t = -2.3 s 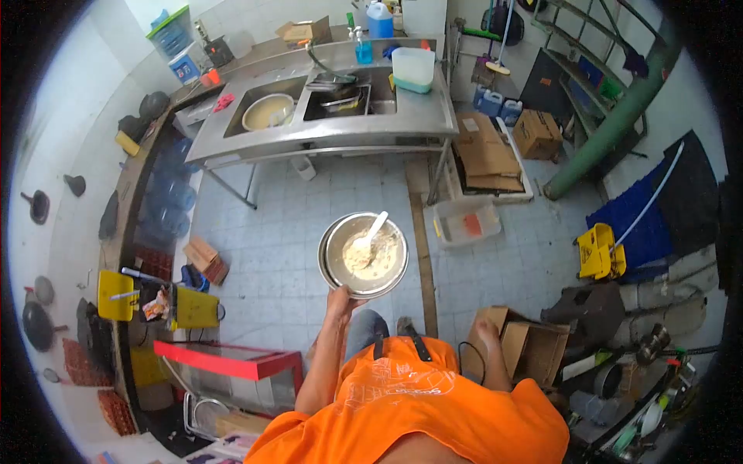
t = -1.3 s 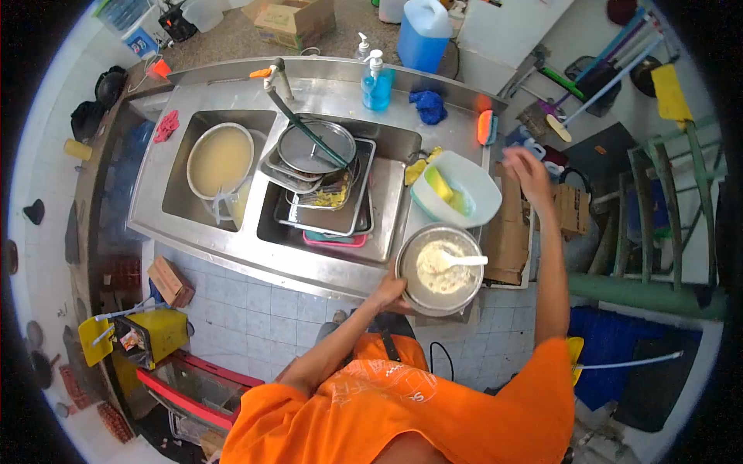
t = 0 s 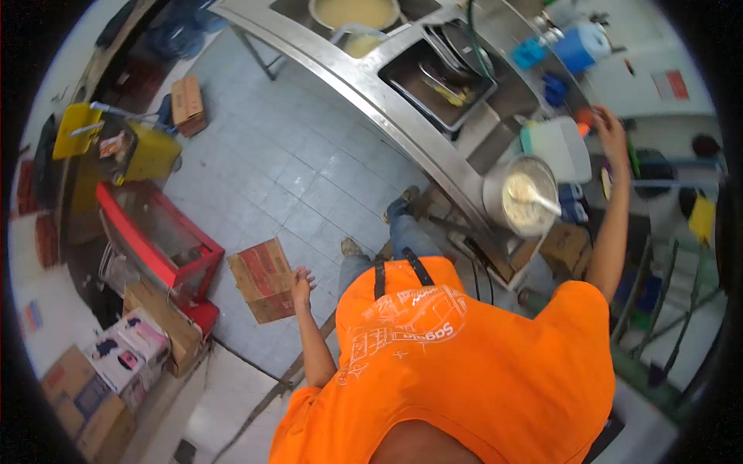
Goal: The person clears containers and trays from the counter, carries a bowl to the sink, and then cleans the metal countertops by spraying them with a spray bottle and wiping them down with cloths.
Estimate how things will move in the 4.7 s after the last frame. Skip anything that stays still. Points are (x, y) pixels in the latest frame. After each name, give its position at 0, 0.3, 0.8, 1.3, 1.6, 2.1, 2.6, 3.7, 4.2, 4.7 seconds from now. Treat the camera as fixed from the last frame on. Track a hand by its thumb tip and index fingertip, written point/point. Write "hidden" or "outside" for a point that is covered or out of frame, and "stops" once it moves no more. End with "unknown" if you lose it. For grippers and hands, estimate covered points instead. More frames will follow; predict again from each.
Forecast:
purple cloth: (659, 375) (659, 375) (659, 375) (659, 375) (659, 375) (666, 374) (393, 352) (217, 452) outside outside
left hand: (303, 268)/(303, 265) (306, 288)/(307, 287) (301, 261)/(301, 257) (360, 270)/(354, 265) (393, 299)/(387, 295) (387, 339)/(381, 332) (375, 383)/(370, 376) (221, 460)/(222, 456) outside outside
right hand: (595, 120)/(592, 109) (510, 257)/(506, 244) (510, 375)/(512, 370) (549, 380)/(550, 376) (630, 366)/(633, 364) (658, 371)/(662, 367) (445, 345)/(441, 349) (210, 441)/(211, 437) (200, 423)/(201, 421) (201, 448)/(201, 446)

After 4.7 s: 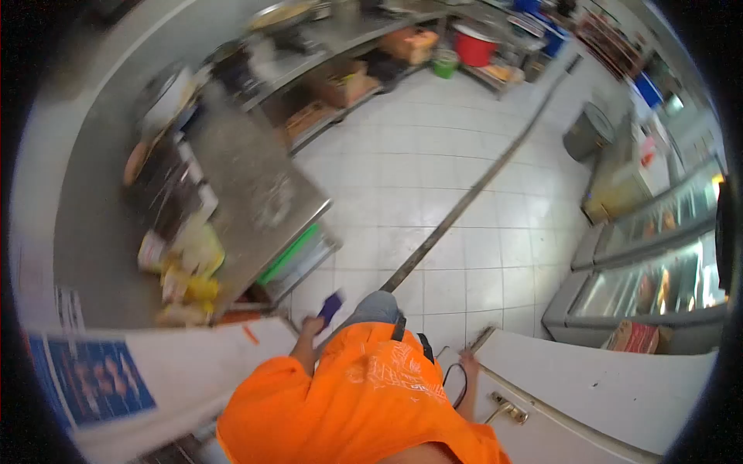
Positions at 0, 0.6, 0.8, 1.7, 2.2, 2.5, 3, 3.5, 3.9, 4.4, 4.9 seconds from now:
purple cloth: (330, 309) (428, 176) (484, 97) (562, 121) (572, 106) (569, 135) (503, 57) (519, 82) (463, 60) (415, 2) outside
orange spray bottle: hidden (647, 156) (647, 156) (647, 156) (645, 165) (612, 111) (522, 42) (485, 20) (442, 12) (437, 13) (449, 8)
left hand: (324, 316)/(317, 320) (430, 173)/(420, 175) (482, 109)/(472, 112) (556, 121)/(552, 122) (568, 109)/(565, 117) (554, 130)/(554, 136) (512, 70)/(512, 75) (510, 82)/(513, 90) (464, 62)/(466, 69) (416, 7)/(412, 9) (418, 4)/(409, 4)
right hand: (466, 348)/(463, 352) (521, 254)/(518, 263) (529, 269)/(525, 270) (645, 157)/(647, 162) (651, 159)/(657, 166) (611, 105)/(612, 103) (518, 34)/(517, 32) (477, 12)/(476, 13) (435, 9)/(433, 8) (429, 10)/(427, 10) (442, 8)/(442, 7)

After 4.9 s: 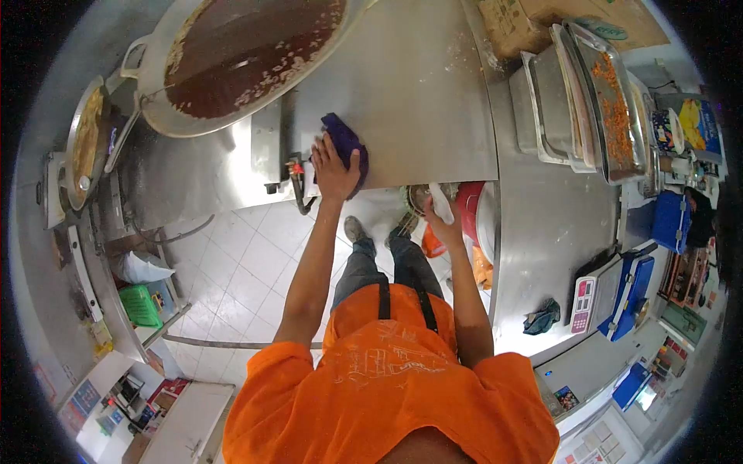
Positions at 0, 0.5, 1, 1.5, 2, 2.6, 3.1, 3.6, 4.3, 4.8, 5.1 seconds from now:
purple cloth: (346, 148) (456, 145) (476, 87) (396, 72) (405, 31) (469, 67) (369, 133) (357, 156) (217, 253) (176, 196) (153, 200)
orange spray bottle: (435, 226) (493, 239) (489, 203) (466, 177) (463, 153) (464, 137) (491, 213) (506, 268) (309, 258) (204, 238) (206, 234)
left hand: (354, 155)/(331, 138) (461, 150)/(460, 129) (484, 93)/(485, 74) (399, 67)/(385, 53) (405, 28)/(392, 12) (464, 71)/(467, 54) (396, 140)/(373, 127) (380, 169)/(368, 150) (206, 256)/(217, 237) (181, 211)/(171, 197) (163, 199)/(154, 196)
right hand: (426, 205)/(428, 203) (487, 232)/(486, 226) (484, 204)/(483, 198) (458, 183)/(456, 176) (453, 164)/(452, 162) (466, 140)/(460, 149) (488, 210)/(485, 199) (504, 261)/(502, 246) (310, 254)/(293, 245) (204, 228)/(197, 221) (203, 220)/(201, 215)

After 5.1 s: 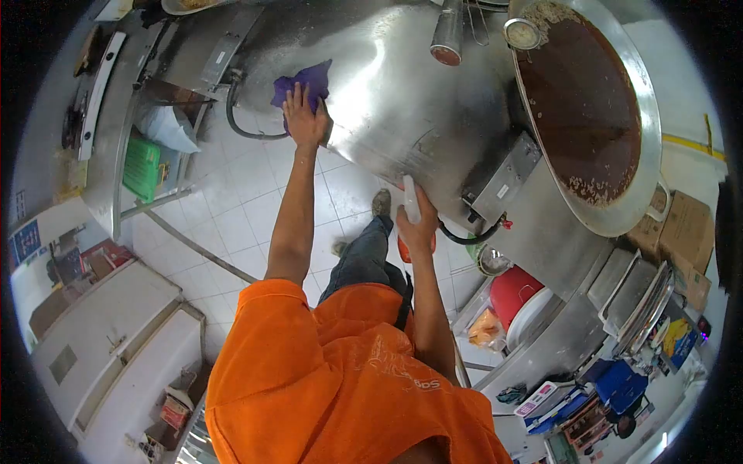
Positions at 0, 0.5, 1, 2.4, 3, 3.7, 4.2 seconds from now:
purple cloth: (302, 89) (424, 152) (307, 33) (391, 135) (316, 52) (325, 68) (197, 160)
orange spray bottle: (412, 226) (398, 264) (362, 207) (356, 204) (316, 181) (176, 188) (126, 187)
left hand: (319, 101)/(306, 85) (426, 187)/(437, 168) (308, 59)/(301, 37) (386, 127)/(411, 117) (337, 83)/(322, 59) (172, 175)/(174, 165) (122, 178)/(120, 172)
right hand: (406, 201)/(408, 192) (412, 242)/(417, 239) (373, 194)/(381, 186) (376, 194)/(393, 186) (328, 168)/(343, 146) (300, 71)/(327, 53) (199, 145)/(199, 133)

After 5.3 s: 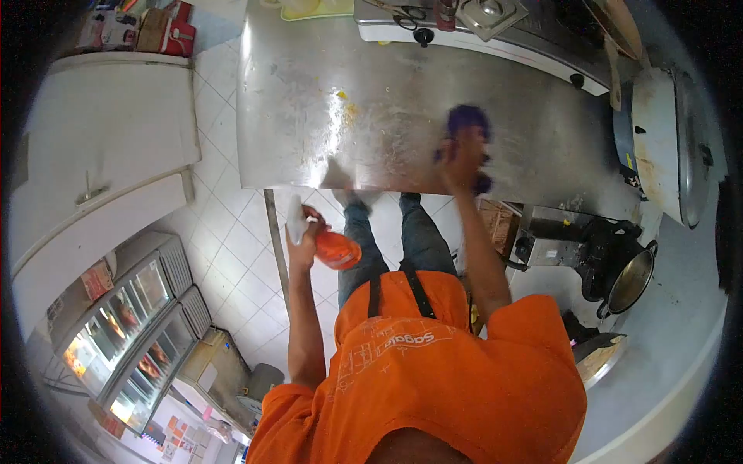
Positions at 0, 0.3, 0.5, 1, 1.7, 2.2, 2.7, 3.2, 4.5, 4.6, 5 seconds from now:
purple cloth: (467, 142) (308, 151) (467, 118) (276, 103) (253, 55) (477, 120) (262, 127) (434, 94) (559, 187) (584, 196) (557, 181)
orange spray bottle: (325, 242) (296, 229) (269, 224) (218, 220) (205, 220) (217, 216) (226, 207) (272, 203) (577, 182) (594, 174) (510, 169)
left hand: (320, 224)/(318, 214) (296, 213)/(296, 196) (271, 209)/(272, 189) (222, 210)/(225, 187) (208, 214)/(213, 198) (223, 207)/(229, 189) (230, 201)/(239, 182) (278, 189)/(290, 171) (593, 182)/(591, 173) (603, 177)/(601, 168) (516, 160)/(516, 149)
right hand: (440, 145)/(453, 129) (315, 159)/(307, 143) (450, 116)/(468, 105) (274, 112)/(268, 101) (239, 67)/(241, 56) (459, 108)/(472, 105) (264, 139)/(256, 122) (424, 100)/(432, 95) (562, 191)/(566, 192) (579, 195)/(591, 203) (561, 181)/(571, 186)

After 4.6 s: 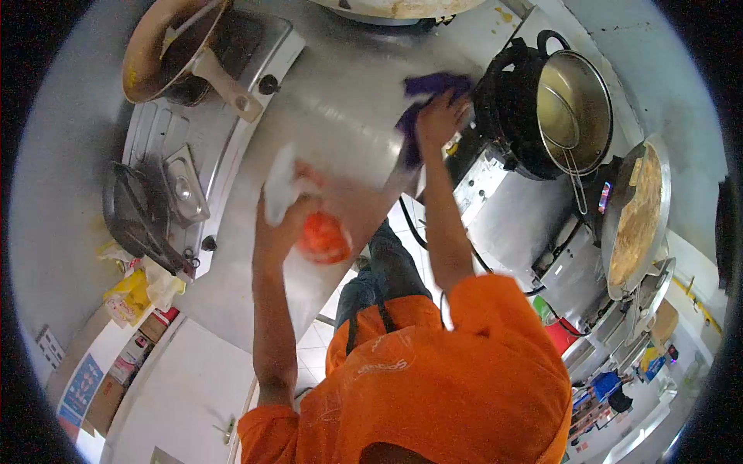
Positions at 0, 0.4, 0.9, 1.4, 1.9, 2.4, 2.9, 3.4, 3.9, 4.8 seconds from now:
purple cloth: (430, 107) (388, 146) (279, 242) (257, 227) (369, 87) (385, 127) (273, 339) (246, 336) (250, 296) (247, 272)
orange spray bottle: (312, 224) (290, 300) (285, 314) (293, 338) (290, 363) (294, 356) (293, 393) (300, 417) (306, 419) (299, 418)
left hand: (326, 198)/(323, 179) (288, 285)/(285, 269) (285, 306)/(278, 292) (290, 330)/(285, 316) (289, 356)/(282, 343) (293, 351)/(285, 337) (293, 388)/(288, 380) (298, 413)/(293, 406) (302, 415)/(299, 408) (296, 416)/(291, 411)
right hand: (424, 115)/(443, 99) (391, 140)/(406, 124) (279, 225)/(264, 212) (266, 233)/(257, 220) (352, 99)/(359, 83) (384, 133)/(388, 118) (284, 338)/(272, 330) (250, 342)/(245, 336) (251, 301)/(242, 292) (241, 277)/(239, 265)

